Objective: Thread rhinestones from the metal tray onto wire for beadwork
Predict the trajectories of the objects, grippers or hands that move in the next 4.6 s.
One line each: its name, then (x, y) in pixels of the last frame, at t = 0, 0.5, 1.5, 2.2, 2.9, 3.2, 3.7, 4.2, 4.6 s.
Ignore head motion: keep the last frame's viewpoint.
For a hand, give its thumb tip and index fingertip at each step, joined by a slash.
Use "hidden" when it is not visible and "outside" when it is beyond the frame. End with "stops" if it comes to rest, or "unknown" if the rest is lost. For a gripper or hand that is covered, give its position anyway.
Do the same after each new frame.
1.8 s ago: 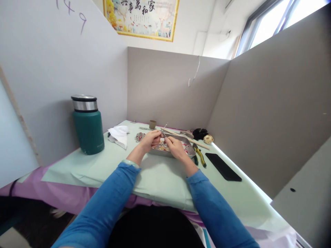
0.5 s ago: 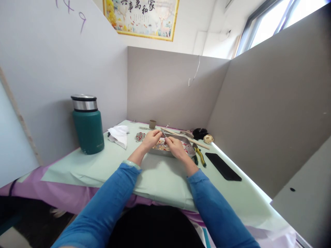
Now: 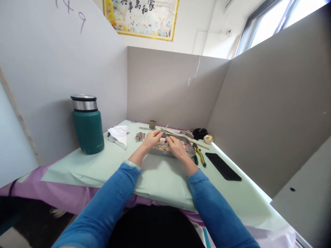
metal tweezers: (166, 136) (165, 136) (166, 135) (167, 136) (165, 138) (163, 143) (162, 155) (159, 125) (158, 121)
thin wire strung with rhinestones: (165, 128) (166, 129) (166, 129) (166, 130) (160, 127) (153, 124) stops
right hand: (167, 137)/(166, 144) (167, 138)/(166, 144) (167, 136)/(165, 143) (167, 137)/(166, 144) (166, 139)/(166, 143) (163, 147)/(164, 148) (164, 158)/(166, 159) (160, 126)/(162, 129) (159, 122)/(161, 126)

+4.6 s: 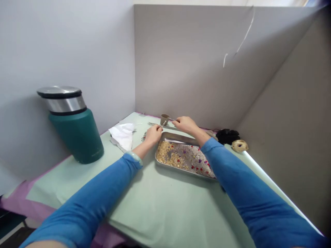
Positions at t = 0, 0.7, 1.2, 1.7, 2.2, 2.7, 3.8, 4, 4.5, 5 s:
metal tweezers: (172, 120) (155, 107) (161, 110) (174, 116) (154, 99) (169, 112) (172, 145) (176, 145) (180, 142) (180, 143)
thin wire strung with rhinestones: (164, 124) (163, 134) (160, 128) (160, 129) (162, 125) (165, 125) (171, 132) (172, 134) hidden hidden
left hand: (161, 129)/(163, 131) (160, 136)/(161, 141) (158, 133)/(160, 136) (159, 134)/(161, 137) (161, 130)/(163, 132) (163, 130)/(164, 132) (167, 136)/(169, 137) (167, 136)/(169, 138) (163, 138)/(165, 139) (121, 129)/(123, 126)
right hand: (173, 122)/(176, 126) (156, 108)/(158, 111) (161, 112)/(163, 116) (173, 118)/(174, 122) (155, 99)/(157, 105) (166, 112)/(166, 115) (174, 146)/(174, 150) (177, 147)/(175, 148) (179, 145)/(176, 146) (178, 147)/(175, 147)

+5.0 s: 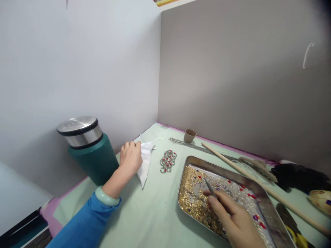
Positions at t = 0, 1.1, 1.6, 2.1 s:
small pink object: hidden (144, 151) (143, 150) (138, 144)
left hand: (138, 150)/(141, 146) (143, 155)/(144, 146) (143, 153)/(143, 141) (138, 148)/(136, 131)

